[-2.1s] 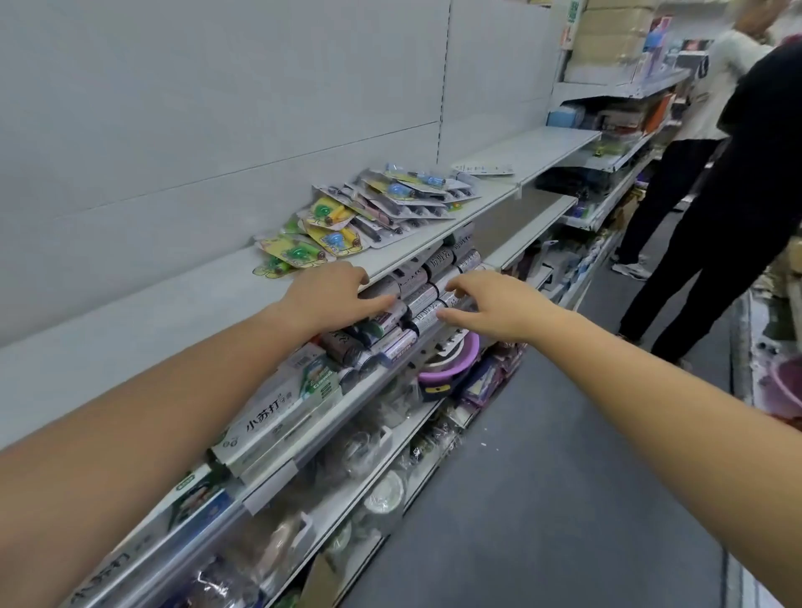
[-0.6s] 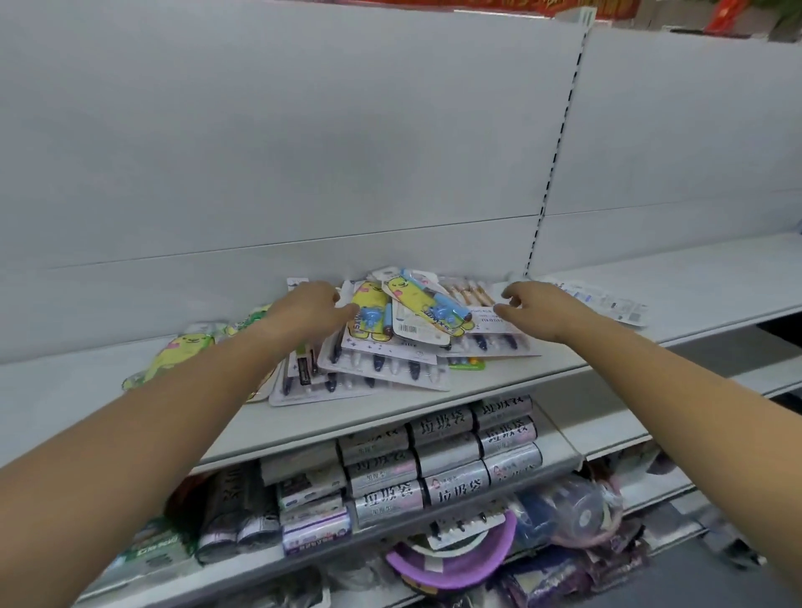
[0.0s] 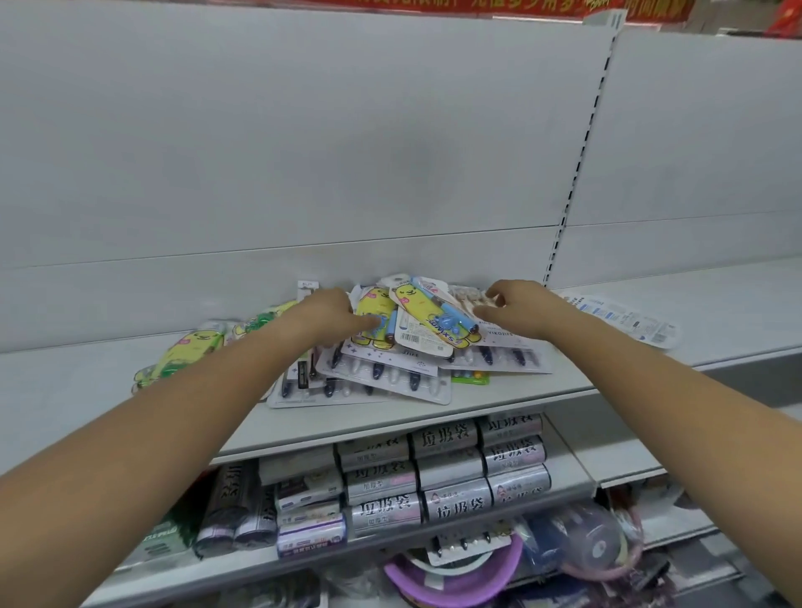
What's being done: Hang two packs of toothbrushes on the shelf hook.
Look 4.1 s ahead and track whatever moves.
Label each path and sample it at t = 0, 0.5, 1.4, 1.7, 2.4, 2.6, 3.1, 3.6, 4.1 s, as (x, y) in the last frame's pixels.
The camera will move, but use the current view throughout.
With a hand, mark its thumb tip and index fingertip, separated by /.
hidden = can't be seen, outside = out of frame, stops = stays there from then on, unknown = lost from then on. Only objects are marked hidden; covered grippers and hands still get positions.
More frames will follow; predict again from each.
white six-pack of toothbrushes: (383, 360) (386, 362) (360, 342) (332, 331) (244, 314) (158, 350) outside hidden hidden
yellow bear pack with blue toothbrush: (435, 313) (426, 307) (455, 313) (460, 304) (430, 277) (365, 284) outside outside outside
left hand: (380, 318)/(340, 336) (348, 319)/(329, 335) (343, 317)/(336, 320) (309, 306)/(311, 308) (211, 348)/(187, 313) (126, 411)/(81, 371) outside unknown
right hand: (475, 306)/(488, 295) (425, 325)/(436, 299) (446, 340)/(475, 299) (444, 303)/(483, 288) (440, 293)/(450, 268) (378, 303)/(379, 279) (8, 578)/(31, 502) outside outside

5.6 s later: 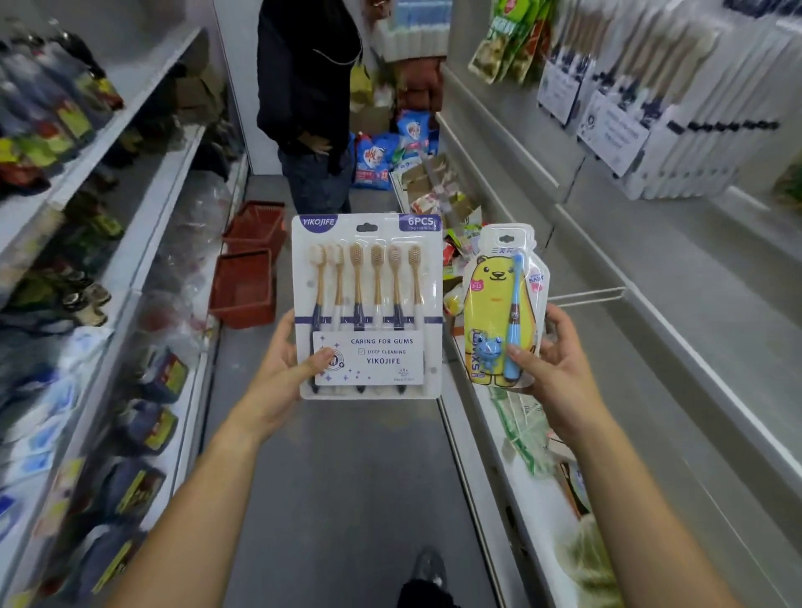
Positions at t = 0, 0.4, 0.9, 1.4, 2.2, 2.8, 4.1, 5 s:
white six-pack of toothbrushes: (367, 307) (407, 204) (450, 158) (473, 167) (481, 91) (530, 75) (595, 81) (633, 72)
yellow bear pack with blue toothbrush: (504, 308) (519, 214) (540, 204) (556, 225) (577, 154) (614, 136) (777, 162) outside
left hand: (334, 358)/(318, 311) (381, 246)/(367, 217) (421, 184)/(433, 167) (436, 203)/(457, 165) (444, 122)/(476, 98) (488, 104)/(522, 71) (545, 111)/(577, 75) (587, 102)/(607, 64)
right hand: (507, 352)/(528, 310) (514, 236)/(536, 225) (519, 234)/(562, 222) (526, 251)/(585, 255) (524, 182)/(627, 205) (553, 163)/(688, 198) (727, 208)/outside outside

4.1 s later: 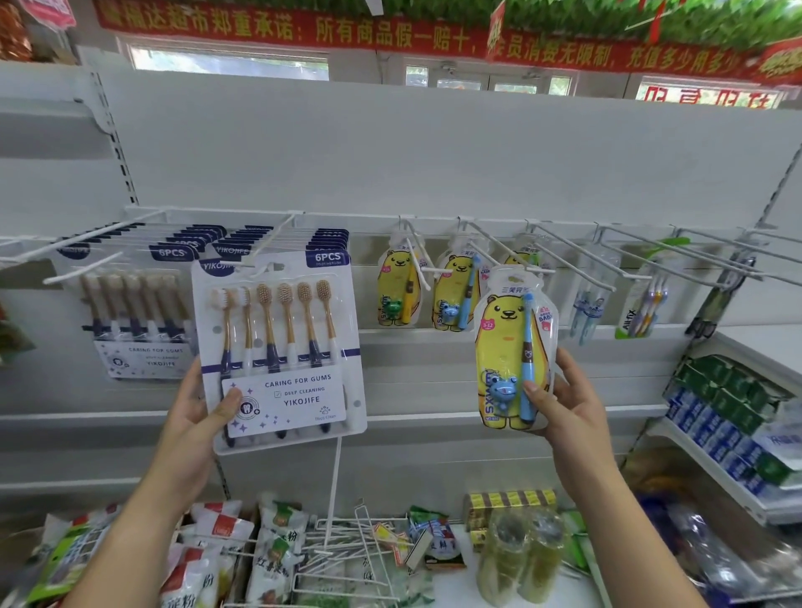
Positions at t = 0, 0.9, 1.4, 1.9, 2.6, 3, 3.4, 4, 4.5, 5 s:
white six-pack of toothbrushes: (279, 350) (284, 322) (279, 319) (273, 323) hidden hidden hidden hidden hidden hidden
yellow bear pack with blue toothbrush: (515, 351) (467, 295) (460, 290) (457, 293) (457, 293) hidden hidden hidden hidden hidden
left hand: (243, 399)/(224, 348) (254, 360)/(232, 322) (243, 365)/(227, 359) (371, 398)/(365, 381) outside outside outside outside outside outside
right hand: (522, 383)/(543, 345) (472, 318)/(483, 292) (470, 321)/(483, 308) (513, 388)/(523, 363) outside outside outside outside outside outside

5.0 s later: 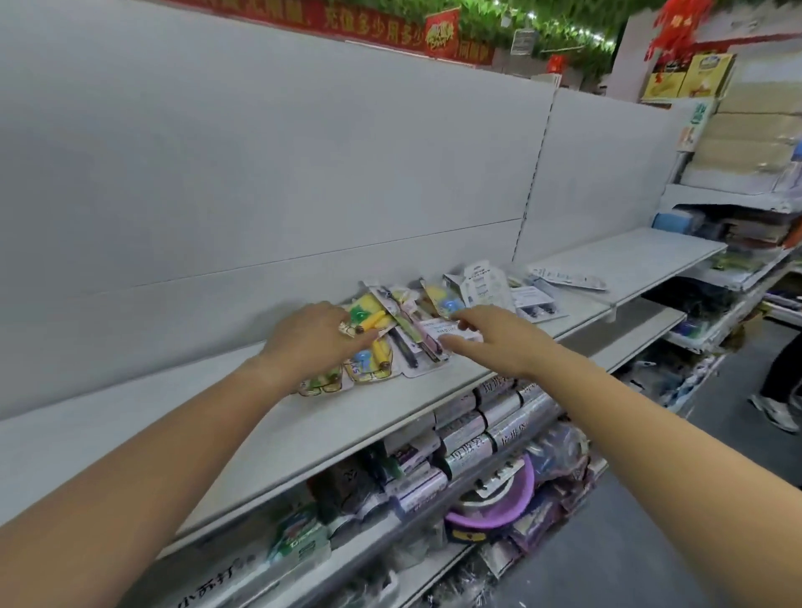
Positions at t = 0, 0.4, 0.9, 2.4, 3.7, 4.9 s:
yellow bear pack with blue toothbrush: (485, 287) (485, 287) (485, 287) (472, 282) (382, 235) (323, 275)
left hand: (377, 333)/(348, 323) (377, 307)/(345, 299) (435, 277)/(406, 275) (489, 299)/(478, 294) (397, 264)/(392, 250) (341, 305)/(337, 290)
right hand: (439, 336)/(450, 312) (442, 301)/(445, 292) (494, 272)/(490, 261) (542, 270)/(542, 268) (454, 285)/(448, 286) (414, 339)/(416, 327)

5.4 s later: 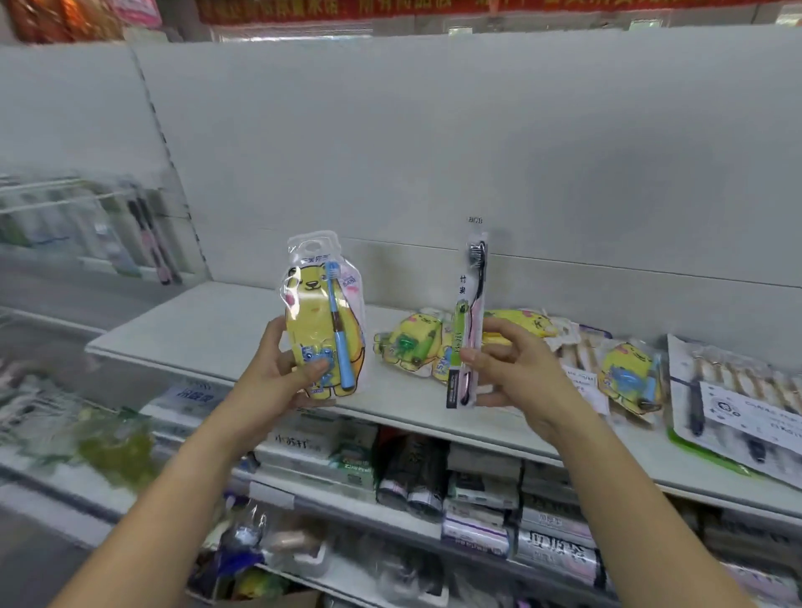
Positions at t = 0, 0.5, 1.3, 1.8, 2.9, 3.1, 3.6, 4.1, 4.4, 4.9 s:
yellow bear pack with blue toothbrush: (323, 317) outside outside outside outside outside outside outside outside outside
slim pink and black toothbrush pack: (467, 313) (42, 417) outside outside outside outside outside outside outside outside
left hand: (328, 364)/(314, 320) outside outside outside outside outside outside outside outside outside
right hand: (461, 352)/(466, 330) (174, 421)/(172, 399) outside outside outside outside outside outside outside outside

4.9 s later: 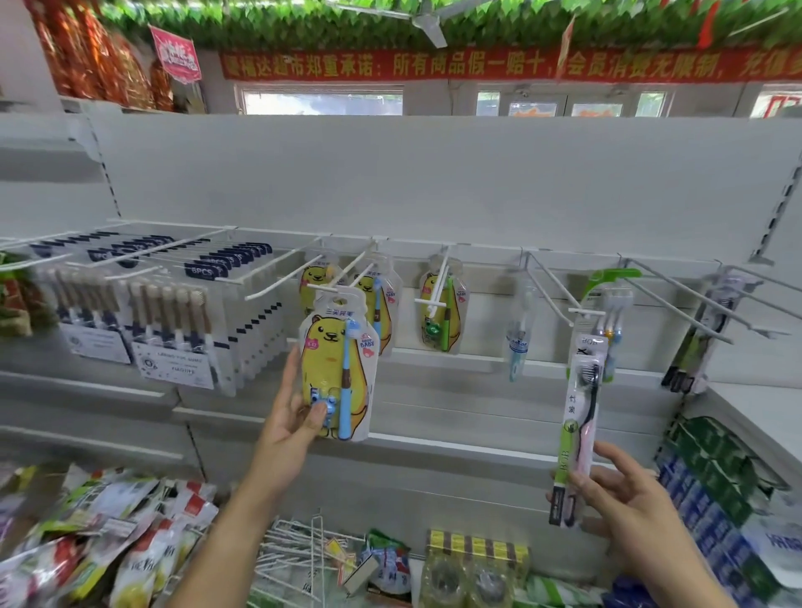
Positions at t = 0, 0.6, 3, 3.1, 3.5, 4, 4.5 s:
yellow bear pack with blue toothbrush: (337, 365) (332, 365) hidden (345, 338) (351, 329) (366, 319) (372, 313)
slim pink and black toothbrush pack: (578, 430) (599, 437) outside outside (784, 393) (734, 366) (708, 351)
left hand: (328, 404)/(300, 345) (323, 405)/(315, 376) unknown
right hand: (565, 476)/(574, 442) (579, 487)/(590, 457) outside outside (779, 422)/(770, 404) (730, 384)/(728, 378) (704, 370)/(703, 367)

